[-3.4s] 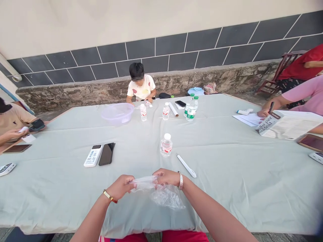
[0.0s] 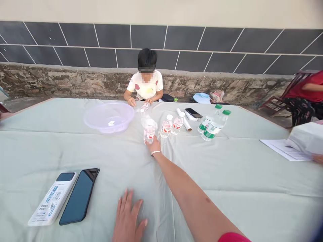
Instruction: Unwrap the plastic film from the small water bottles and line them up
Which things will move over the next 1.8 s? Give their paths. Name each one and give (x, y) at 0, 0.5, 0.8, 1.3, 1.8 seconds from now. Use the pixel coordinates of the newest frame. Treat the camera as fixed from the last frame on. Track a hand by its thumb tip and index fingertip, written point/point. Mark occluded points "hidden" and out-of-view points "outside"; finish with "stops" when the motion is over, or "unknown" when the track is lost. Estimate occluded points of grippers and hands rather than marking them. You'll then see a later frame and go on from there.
small water bottle with red label: (149, 132) outside outside outside outside
white utility knife: (212, 228) (212, 228) (212, 228) (198, 219) (180, 236)
clear plastic film: (148, 126) (161, 226) outside outside outside
left hand: (142, 216)/(141, 201) outside/(141, 237) outside/(146, 237) outside/(151, 241) outside/(150, 240)
right hand: (147, 140)/(151, 138) outside/(155, 229) outside/(158, 236) (207, 236)/(202, 229) outside/(175, 234)

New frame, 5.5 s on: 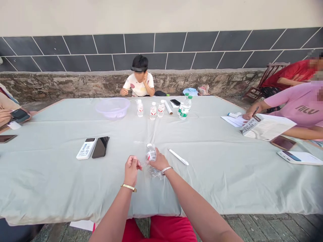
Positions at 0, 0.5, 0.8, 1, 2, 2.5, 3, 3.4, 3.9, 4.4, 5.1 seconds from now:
small water bottle with red label: (151, 154) (158, 157) (161, 160) (163, 158) (160, 143) stops
clear plastic film: (153, 169) (148, 163) (144, 164) (143, 165) (133, 171) (137, 176) (136, 189) (138, 181) (142, 179) (145, 177) (147, 181)
left hand: (135, 156)/(135, 162) (136, 161)/(128, 146) (130, 164)/(132, 162) (128, 168)/(126, 170) (134, 185)/(136, 185) (136, 171)/(131, 170) (134, 171)/(130, 171) (123, 164)/(119, 164) (138, 173)/(137, 181) (146, 188)/(154, 185) (149, 188)/(155, 186)
right hand: (148, 160)/(157, 148) (154, 161)/(162, 150) (161, 161)/(159, 157) (164, 159)/(163, 156) (149, 167)/(145, 162) (140, 186)/(142, 186) unknown

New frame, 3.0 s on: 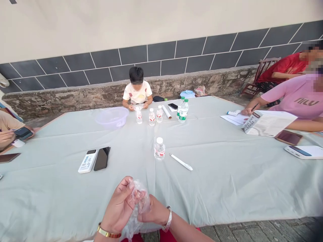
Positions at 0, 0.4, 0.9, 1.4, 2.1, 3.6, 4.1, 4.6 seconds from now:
small water bottle with red label: (159, 149) (159, 149) (159, 149) (159, 149) (159, 149) (155, 132) (153, 115) (152, 115)
clear plastic film: (137, 202) (140, 191) (144, 190) (147, 187) (149, 191) (142, 178) hidden hidden
left hand: (134, 182)/(130, 181) (123, 175)/(120, 175) (138, 183)/(139, 192) (149, 199)/(157, 195) (151, 199)/(158, 196) (140, 174)/(139, 174) unknown

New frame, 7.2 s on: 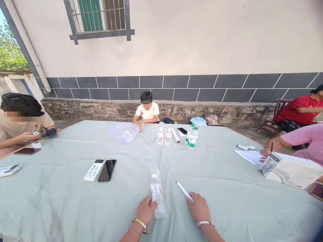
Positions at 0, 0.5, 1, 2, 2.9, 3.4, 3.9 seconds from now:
small water bottle with red label: (157, 194) (155, 195) (155, 194) (162, 196) (154, 197) (151, 193) (150, 191)
white utility knife: (186, 193) (165, 178) (185, 216) (185, 197) stops
clear plastic film: (157, 190) (155, 192) (155, 190) (162, 191) (157, 201) (161, 201) (150, 185)
left hand: (155, 201)/(154, 205) (153, 201)/(152, 207) (153, 201)/(151, 202) (160, 199)/(155, 200) (154, 199)/(148, 196) (150, 195)/(144, 189) (148, 203)/(144, 194)
right hand: (189, 197)/(187, 196) (168, 182)/(166, 178) (188, 219)/(183, 214) (172, 196)/(170, 189) (168, 203)/(164, 201) (181, 214)/(178, 206) (148, 209)/(142, 211)

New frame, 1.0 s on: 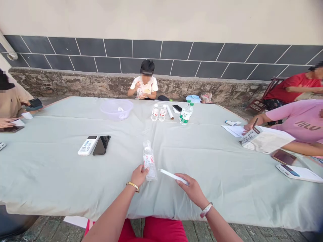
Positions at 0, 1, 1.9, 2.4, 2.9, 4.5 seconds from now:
small water bottle with red label: (149, 162) (155, 163) (148, 164) (145, 161) (144, 160) (139, 166)
white utility knife: (175, 177) (176, 163) stops
clear plastic film: (149, 159) (156, 160) (151, 167) (155, 167) (145, 155) (137, 166)
left hand: (147, 167)/(146, 168) (154, 165)/(149, 167) (148, 166)/(143, 164) (144, 163)/(139, 159) (143, 169)/(139, 162) (120, 165)/(125, 170)
right hand: (177, 178)/(173, 175) (164, 163)/(163, 158) (161, 168)/(157, 167) (170, 175)/(168, 170) (143, 173)/(137, 175) (141, 164)/(149, 155)

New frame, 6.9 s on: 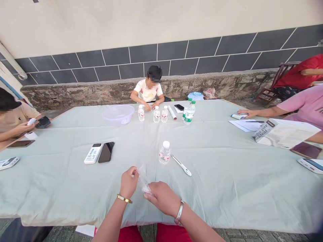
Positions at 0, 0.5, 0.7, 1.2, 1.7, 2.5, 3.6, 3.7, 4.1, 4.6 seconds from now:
small water bottle with red label: (141, 114) (141, 114) (141, 114) (141, 114) (141, 114) (141, 114) (147, 153) (148, 159) (148, 163) (145, 165)
small water bottle with red label: (165, 153) (165, 153) (165, 153) (160, 141) (153, 117) (157, 114) stops
white utility knife: (182, 165) (182, 165) (182, 165) (182, 165) (182, 165) (182, 165) (182, 165) (182, 165) (178, 160) (157, 154)
clear plastic film: (143, 182) (148, 175) (150, 170) (141, 159) (140, 152) (123, 117) hidden hidden hidden hidden
clear plastic film: (141, 114) (141, 114) (141, 114) (141, 114) (141, 114) (141, 114) (148, 151) (149, 157) (148, 161) (146, 162)
left hand: (140, 171)/(138, 173) (149, 171)/(149, 170) (151, 174)/(152, 169) (142, 160)/(141, 158) (141, 154)/(139, 152) (124, 116)/(120, 119) (138, 168)/(140, 167) (140, 165)/(142, 166) (144, 163)/(143, 162) (139, 164)/(142, 162)
right hand: (146, 191)/(151, 196) (146, 187)/(143, 170) (153, 186)/(147, 171) (157, 149)/(161, 146) (151, 123)/(156, 121) (152, 126)/(151, 125) (147, 158)/(148, 154) (147, 162)/(149, 162) (175, 162)/(176, 158) (159, 154)/(157, 159)

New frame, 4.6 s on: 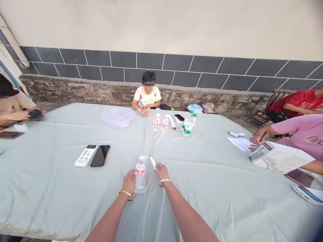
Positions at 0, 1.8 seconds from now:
white utility knife: (154, 164) (179, 181)
clear plastic film: (141, 171) (148, 168)

